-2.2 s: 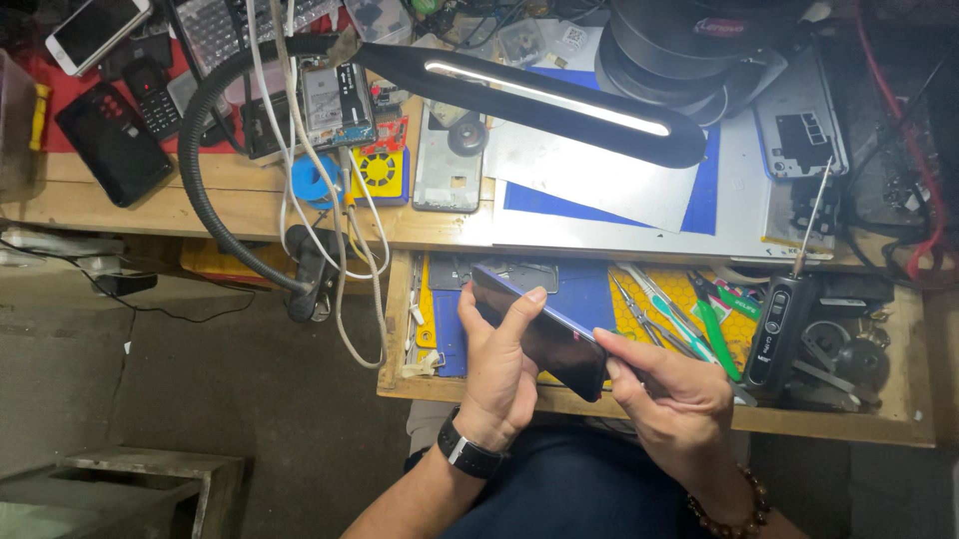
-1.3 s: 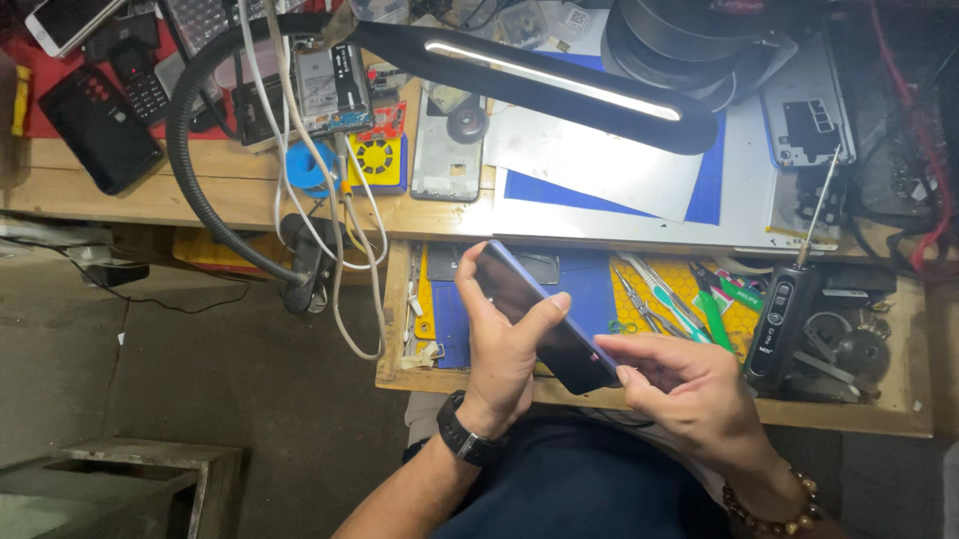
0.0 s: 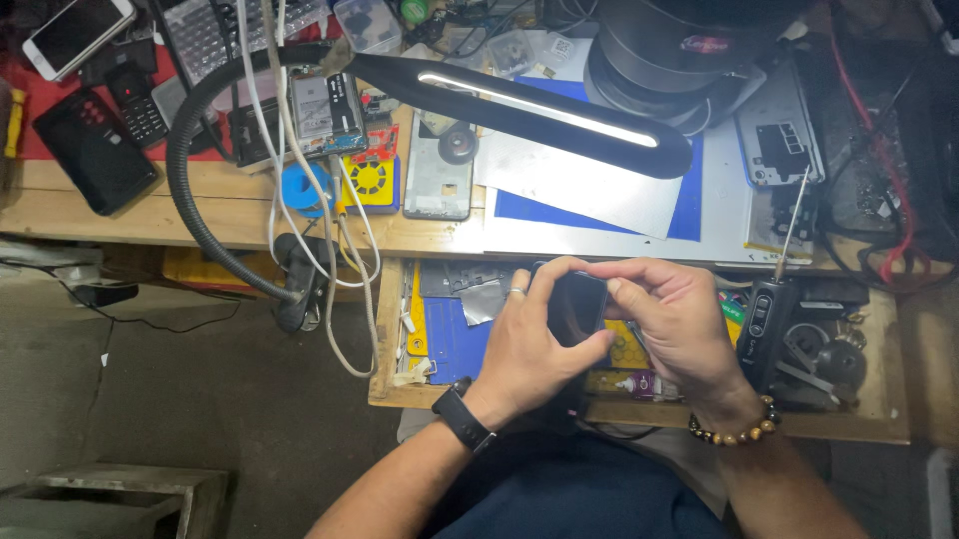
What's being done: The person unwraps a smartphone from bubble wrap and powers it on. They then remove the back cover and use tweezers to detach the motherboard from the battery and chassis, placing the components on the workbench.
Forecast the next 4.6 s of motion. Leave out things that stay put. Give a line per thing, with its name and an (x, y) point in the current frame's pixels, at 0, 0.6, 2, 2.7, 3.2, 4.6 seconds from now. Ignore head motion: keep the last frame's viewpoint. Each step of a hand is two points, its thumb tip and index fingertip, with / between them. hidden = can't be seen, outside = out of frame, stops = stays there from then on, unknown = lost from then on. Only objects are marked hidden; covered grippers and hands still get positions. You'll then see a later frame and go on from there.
smartphone body: (574, 317) (568, 316) (582, 337) (585, 348) (562, 322) (535, 324)
left hand: (607, 337)/(579, 266) (591, 343)/(584, 270) (564, 384)/(600, 245) (563, 398)/(620, 269) (567, 373)/(537, 263) (559, 348)/(488, 249)
right hand: (612, 283)/(594, 269) (609, 292)/(595, 279) (613, 333)/(585, 285) (614, 316)/(592, 299) (647, 310)/(630, 291) (588, 367)/(571, 334)

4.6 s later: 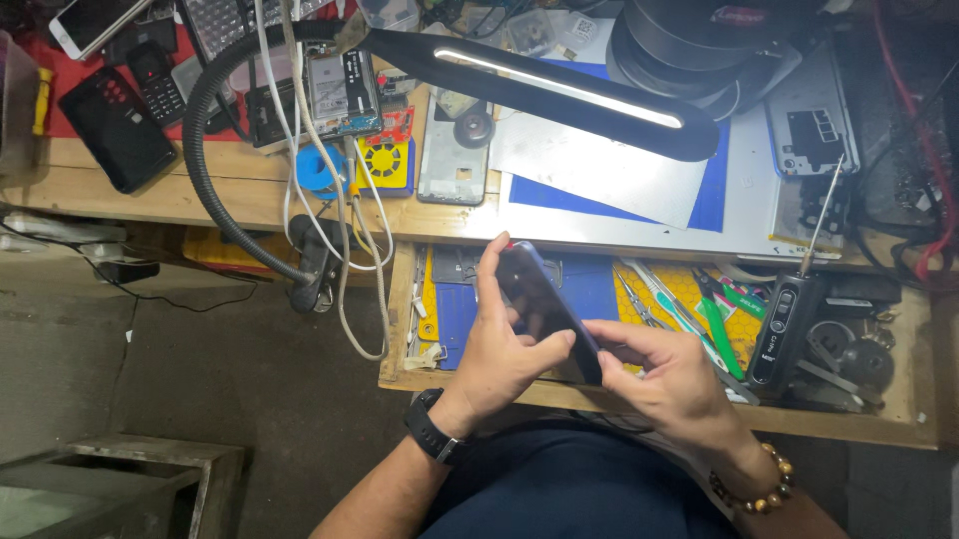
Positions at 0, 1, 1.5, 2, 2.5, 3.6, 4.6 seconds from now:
smartphone body: (547, 313) (553, 304) (558, 304) (564, 305) (569, 307) (585, 310) (591, 311)
left hand: (571, 338)/(502, 236) (594, 352)/(503, 225) (590, 343)/(525, 219) (594, 352)/(537, 216) (596, 356)/(544, 214) (586, 372)/(577, 226) (575, 370)/(585, 231)
right hand: (600, 359)/(584, 324) (589, 344)/(577, 319) (590, 329)/(582, 306) (591, 320)/(581, 293) (590, 308)/(580, 271) (608, 294)/(606, 239) (632, 276)/(616, 256)

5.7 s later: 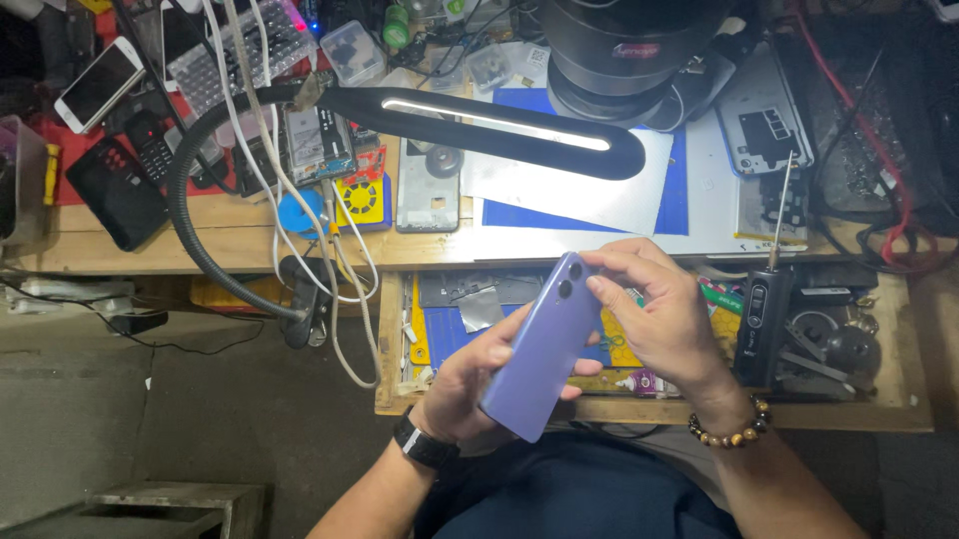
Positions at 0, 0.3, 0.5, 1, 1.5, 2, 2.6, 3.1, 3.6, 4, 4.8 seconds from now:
purple phone back cover with grey inside: (542, 347) (533, 348) (529, 347) (537, 339) (548, 337) (556, 342) (564, 337) hidden hidden hidden (541, 344)
left hand: (509, 350)/(570, 292) (493, 330)/(569, 312) (490, 345)/(552, 297) (543, 366)/(509, 290) (557, 375)/(514, 290) (560, 376)/(514, 294) (573, 380)/(514, 291) (577, 375)/(510, 286) (585, 369)/(510, 290) (584, 369)/(513, 290) (534, 381)/(515, 295)
right hand: (592, 281)/(580, 259) (588, 283)/(573, 261) (587, 288)/(578, 258) (553, 433)/(549, 356) (583, 424)/(564, 357) (583, 415)/(571, 355) (563, 330)/(553, 288) (565, 319)/(551, 280) (565, 315)/(553, 278) (563, 315)/(554, 277) (543, 376)/(548, 310)

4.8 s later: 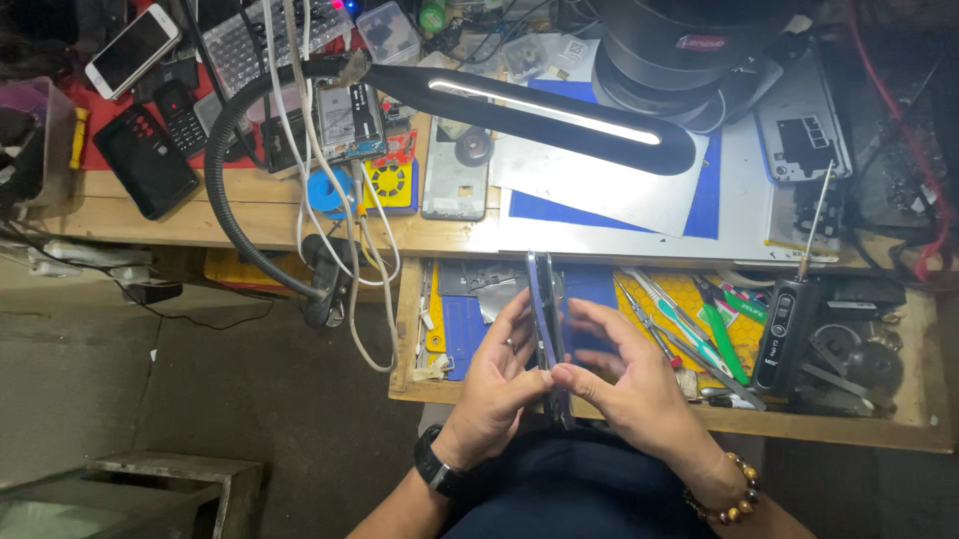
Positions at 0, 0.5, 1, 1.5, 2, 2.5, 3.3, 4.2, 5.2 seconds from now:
smartphone body: (541, 338) (537, 340) (538, 338) (540, 339) (524, 336) (512, 330) (475, 303) (466, 313) (483, 310)
purple phone back cover with grey inside: (560, 338) (556, 336) (558, 333) (565, 335) (581, 332) (582, 328) (585, 321) (548, 326) (539, 347)
left hand: (553, 375)/(536, 288) (543, 373)/(539, 288) (534, 375)/(531, 286) (539, 376)/(533, 290) (499, 340)/(516, 292) (472, 317)/(510, 285) (432, 295)/(488, 262) (423, 306)/(474, 265) (439, 299)/(497, 267)
right hand: (560, 371)/(568, 306) (555, 375)/(559, 313) (562, 370)/(561, 311) (565, 373)/(562, 313) (600, 357)/(582, 316) (612, 345)/(580, 317) (620, 329)/(598, 306) (533, 328)/(528, 301) (677, 325)/(682, 311)

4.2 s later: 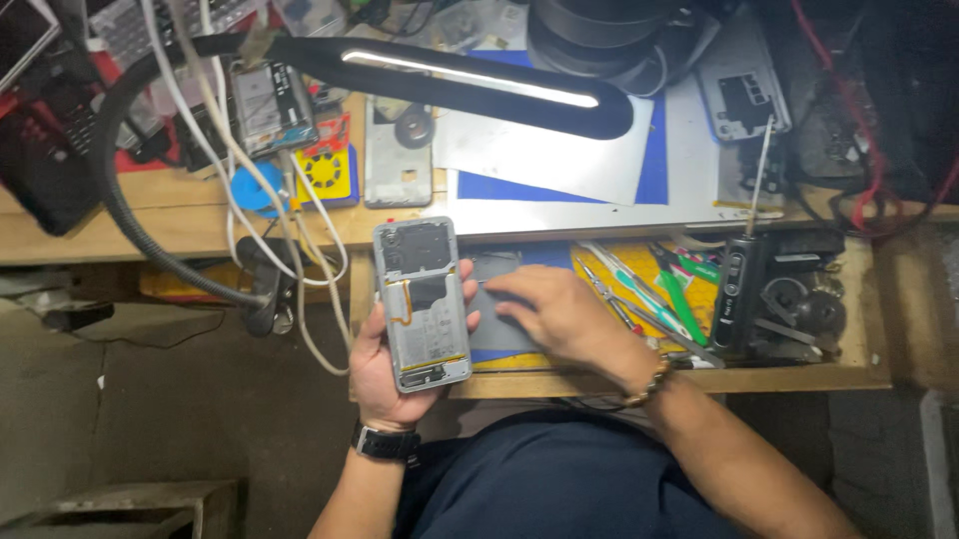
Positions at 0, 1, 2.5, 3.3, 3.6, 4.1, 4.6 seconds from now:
smartphone body: (423, 304) (440, 299) (481, 307) (484, 307) stops
purple phone back cover with grey inside: (502, 311) (481, 342) stops
small metal screwdriver with red cap: (611, 302) (620, 285) (519, 280) (513, 280) (500, 286) (514, 281) (513, 285)
left hand: (375, 302)/(428, 253) (392, 293)/(452, 253) (437, 294)/(494, 271) (438, 293)/(487, 263) (443, 293)/(499, 269) stops
right hand: (495, 312)/(488, 285) (636, 294)/(640, 280) (512, 291)/(522, 270) (512, 293)/(512, 260) (516, 299)/(510, 262) stops

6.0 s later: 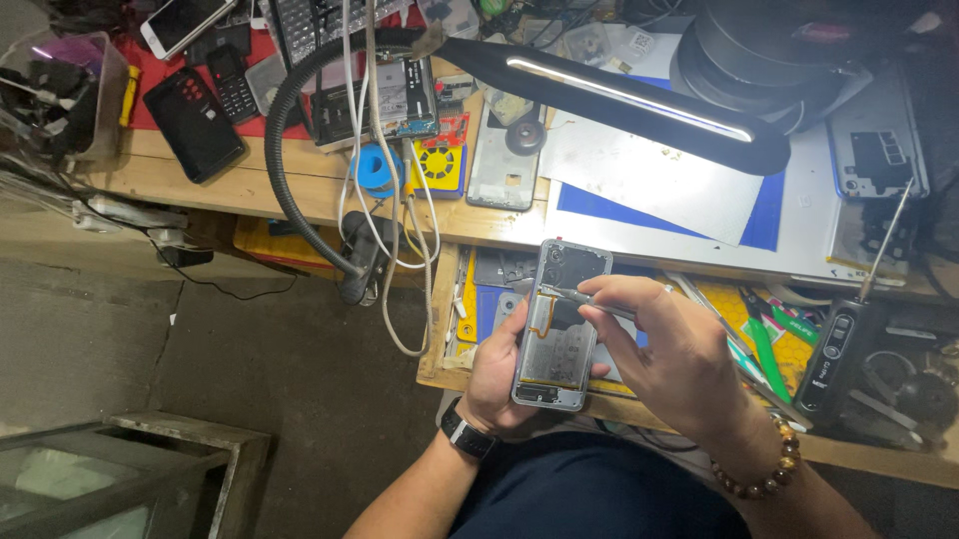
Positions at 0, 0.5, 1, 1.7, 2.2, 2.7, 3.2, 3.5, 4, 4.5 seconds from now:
small metal screwdriver with red cap: (602, 305) (583, 300) (590, 299) (583, 300) (593, 299) (597, 303) (585, 298) (678, 304) (676, 323) (688, 336)
left hand: (519, 295)/(580, 291) (528, 301)/(582, 292) (528, 299)/(585, 291) (529, 301)/(582, 289) (525, 299)/(576, 282) (527, 298)/(584, 292) (527, 296)/(585, 292) (520, 297)/(585, 284) (515, 301)/(565, 276) (534, 325)/(535, 274)
right hand: (586, 319)/(602, 298) (595, 316)/(594, 298) (590, 320)/(590, 288) (597, 327)/(587, 294) (592, 331)/(585, 281) (591, 330)/(589, 281) (602, 328)/(595, 299) (686, 316)/(692, 297) (667, 352)/(669, 333) (544, 429)/(560, 332)

